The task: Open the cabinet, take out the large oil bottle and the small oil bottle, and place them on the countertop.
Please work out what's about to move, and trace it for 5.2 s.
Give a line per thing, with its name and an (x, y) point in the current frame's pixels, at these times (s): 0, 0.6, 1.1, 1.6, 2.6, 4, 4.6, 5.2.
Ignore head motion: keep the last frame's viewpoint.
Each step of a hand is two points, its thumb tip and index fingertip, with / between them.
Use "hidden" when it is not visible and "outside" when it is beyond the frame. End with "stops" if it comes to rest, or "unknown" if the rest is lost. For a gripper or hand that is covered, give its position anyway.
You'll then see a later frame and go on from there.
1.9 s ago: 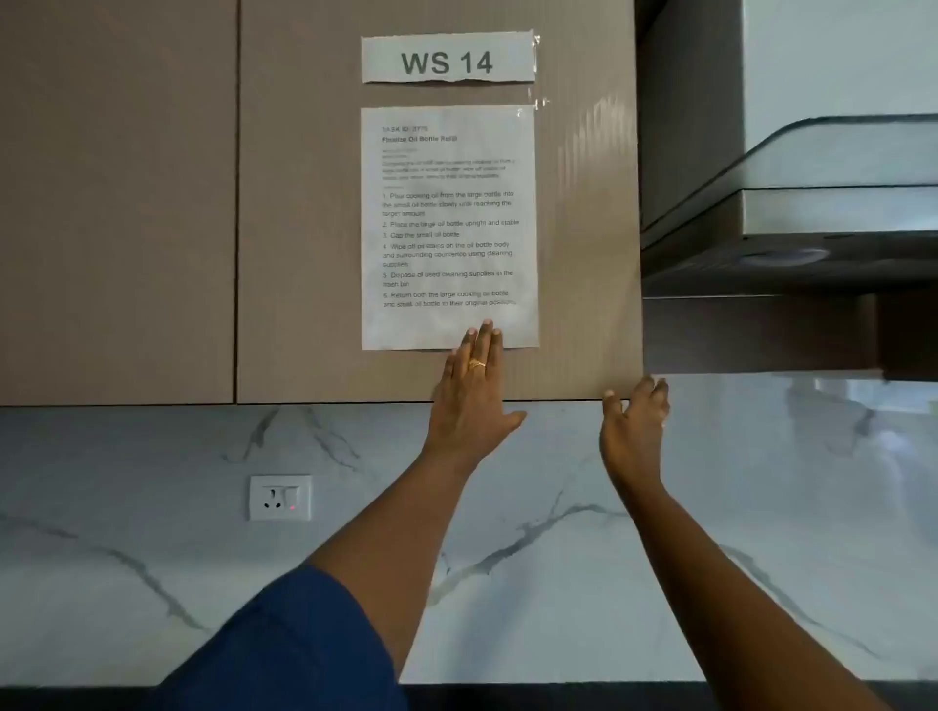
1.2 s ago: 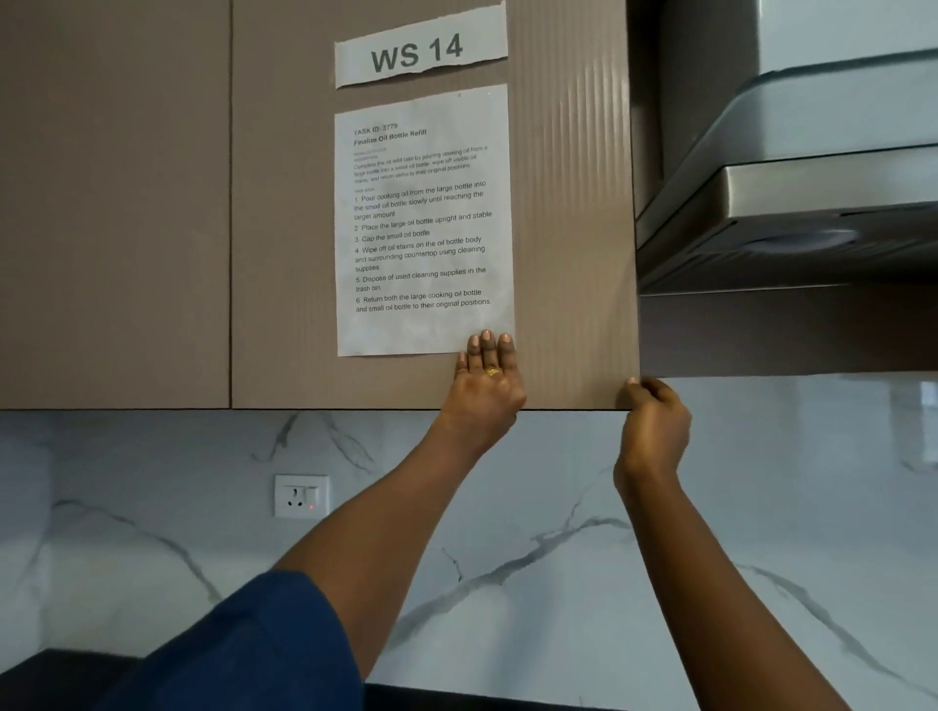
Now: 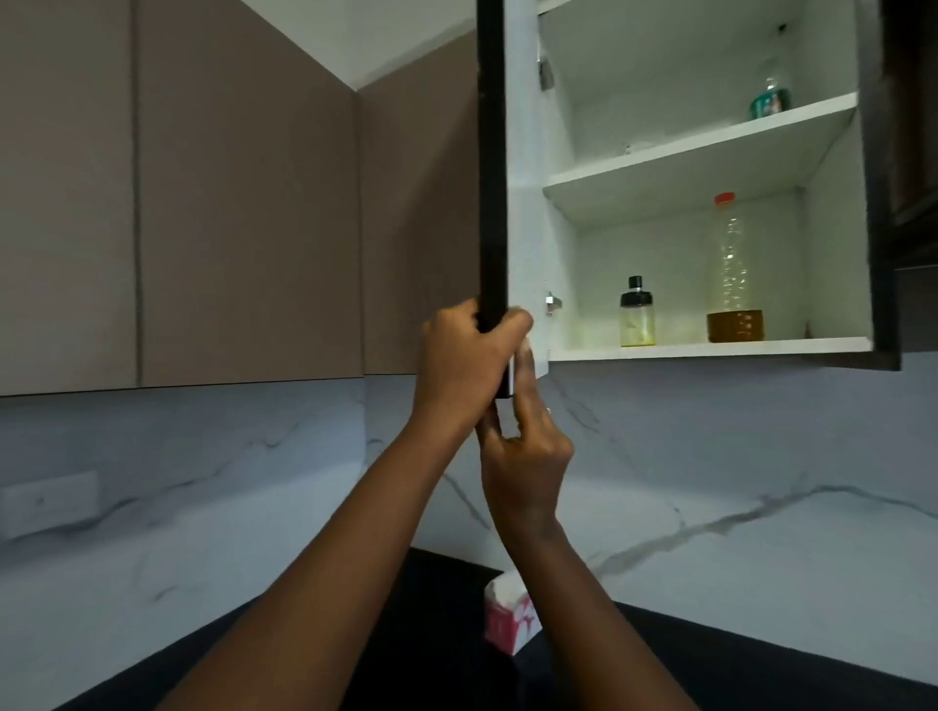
brown cabinet door with white inside: (510, 191) (405, 198) (405, 222) (381, 238) stops
large clear plastic oil bottle: (733, 274) (733, 274) (733, 274) (733, 274) (733, 274) (669, 415) (666, 595) (660, 644)
small glass oil bottle: (638, 321) (638, 321) (638, 321) (638, 321) (638, 321) (582, 438) (589, 595) (604, 662)
red bottle cap: (724, 198) (724, 198) (724, 198) (724, 198) (724, 198) (666, 296) (666, 499) (653, 564)
black dispenser cap: (636, 292) (636, 292) (636, 292) (636, 292) (636, 292) (575, 387) (583, 552) (593, 641)
left hand: (518, 311)/(509, 349) (309, 324)/(307, 322) (376, 354)/(352, 303) (565, 336)/(572, 293) (662, 325)/(640, 324) (615, 448)/(594, 431) (615, 608)/(586, 576) (626, 691)/(590, 658)
right hand: (472, 393)/(518, 340) (322, 425)/(327, 366) (388, 412)/(401, 371) (646, 332)/(647, 329) (695, 285)/(749, 268) (635, 428)/(689, 403) (636, 621)/(682, 585) (637, 665)/(675, 630)

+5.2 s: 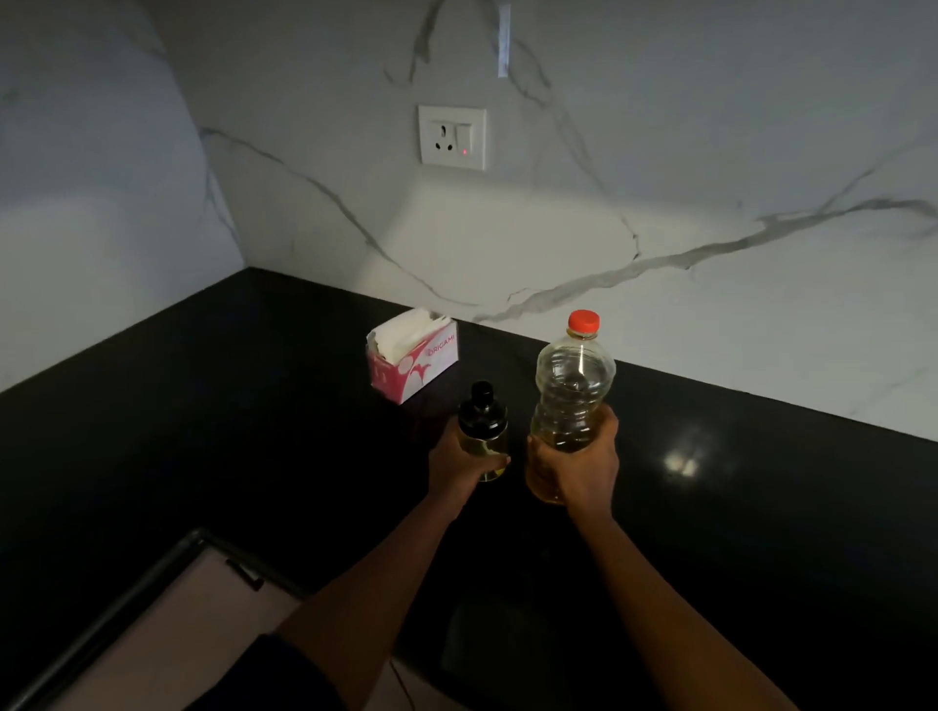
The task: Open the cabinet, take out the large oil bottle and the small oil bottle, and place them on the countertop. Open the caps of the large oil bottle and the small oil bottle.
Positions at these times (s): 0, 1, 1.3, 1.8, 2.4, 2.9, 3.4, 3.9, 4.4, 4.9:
large clear plastic oil bottle: (567, 413) (563, 404) (562, 409) (565, 410) (568, 407) (576, 401) (590, 392) (593, 388) (594, 380) (594, 380)
small glass oil bottle: (485, 446) (482, 422) (466, 398) (466, 398) (466, 398) (466, 398) (466, 398) (466, 398) (466, 398) (474, 424)
red bottle cap: (583, 321) (583, 324) (575, 328) (577, 328) (580, 318) (588, 312) (655, 364) (618, 500) (618, 502) hidden
left hand: (513, 461)/(479, 422) (513, 466)/(476, 409) (524, 408)/(483, 339) (606, 396)/(571, 337) (605, 389)/(574, 332) (613, 385)/(580, 326) (626, 376)/(592, 321) (626, 374)/(582, 313) (542, 345)/(513, 300) (497, 452)/(477, 400)
right hand: (530, 441)/(591, 398) (549, 376)/(611, 347) (564, 294)/(603, 287) (574, 321)/(584, 315) (583, 327)/(570, 306) (593, 311)/(577, 307) (648, 372)/(665, 358) (613, 518)/(625, 485) (542, 481)/(549, 443) (455, 376)/(501, 367)

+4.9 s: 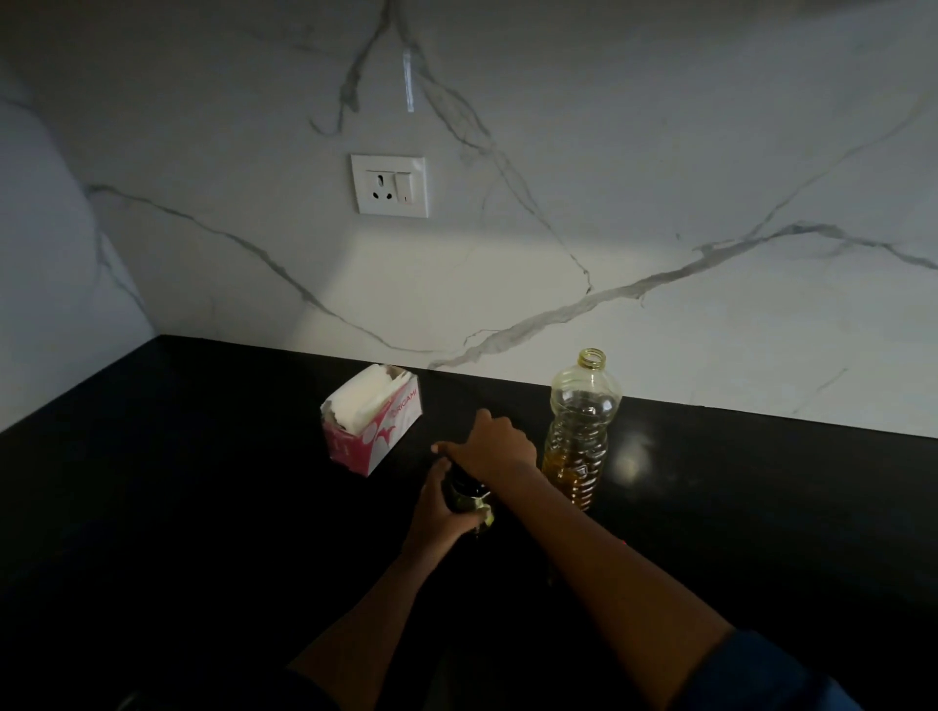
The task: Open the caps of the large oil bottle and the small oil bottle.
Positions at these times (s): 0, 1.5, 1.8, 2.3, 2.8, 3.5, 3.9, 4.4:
small glass oil bottle: (469, 500) (469, 512) (468, 509) (469, 510) (469, 508) (447, 494) (448, 493) (452, 503)
black dispenser cap: (467, 478) (471, 493) (469, 487) (468, 482) (475, 486) (482, 461) (485, 466) (485, 470)
left hand: (489, 517)/(455, 461) (497, 521)/(473, 489) (496, 521)/(467, 481) (495, 523)/(472, 491) (496, 523)/(474, 483) (476, 522)/(447, 482) stops
right hand: (435, 444)/(479, 424) (449, 493)/(464, 470) (423, 473)/(449, 447) (463, 501)/(453, 462) (445, 493)/(467, 465) (475, 480)/(476, 438) (479, 495)/(483, 429) (519, 464)/(555, 429)

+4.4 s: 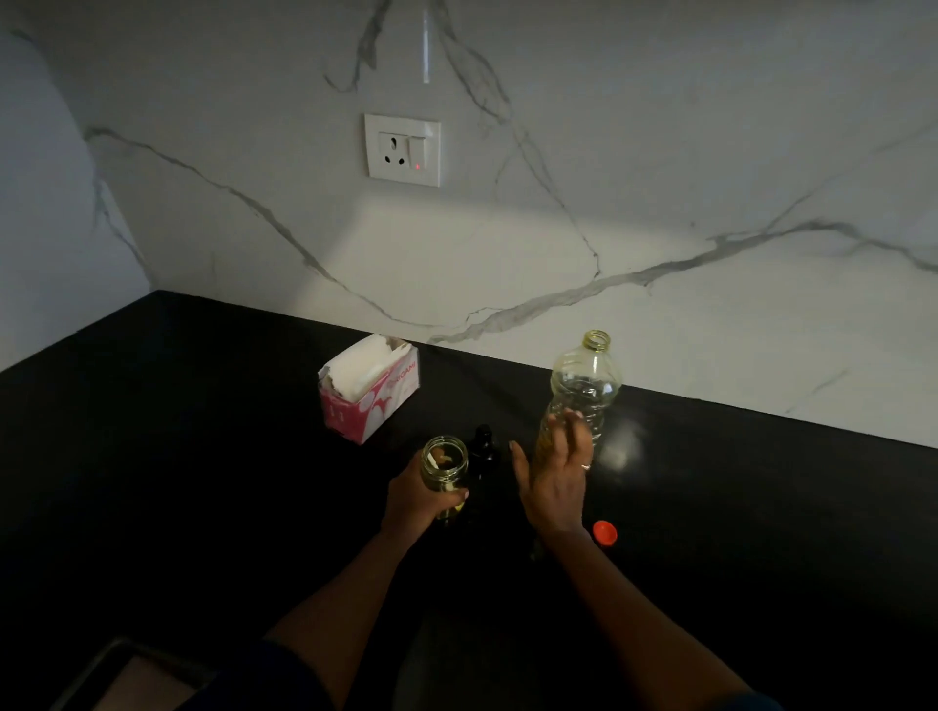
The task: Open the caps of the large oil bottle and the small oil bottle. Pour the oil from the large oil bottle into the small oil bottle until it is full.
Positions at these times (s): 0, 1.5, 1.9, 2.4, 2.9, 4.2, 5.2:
large clear plastic oil bottle: (580, 406) (561, 439) (567, 455) (573, 457) (577, 457) (578, 447) (579, 442)
left hand: (467, 494)/(437, 455) (482, 513)/(454, 471) (486, 510)/(454, 469) stops
right hand: (515, 441)/(553, 408) (517, 465)/(537, 392) (520, 482)/(532, 404) (526, 487)/(532, 414) (532, 488)/(530, 417) (531, 473)/(523, 404) (530, 472)/(521, 403)

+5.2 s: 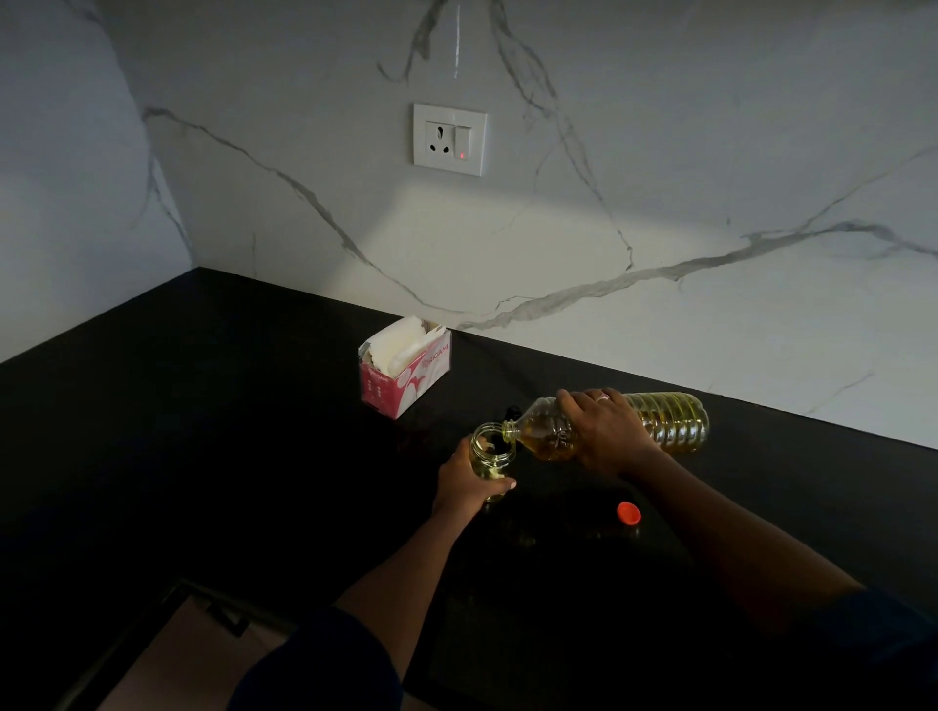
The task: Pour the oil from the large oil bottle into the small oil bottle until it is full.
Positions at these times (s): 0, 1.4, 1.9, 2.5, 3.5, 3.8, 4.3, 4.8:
right hand: (562, 449)/(555, 384) (566, 451)/(553, 385) (570, 452)/(556, 388) (567, 448)/(552, 383) (573, 452)/(555, 388) (577, 456)/(559, 392) (582, 469)/(564, 400) (576, 458)/(558, 393)

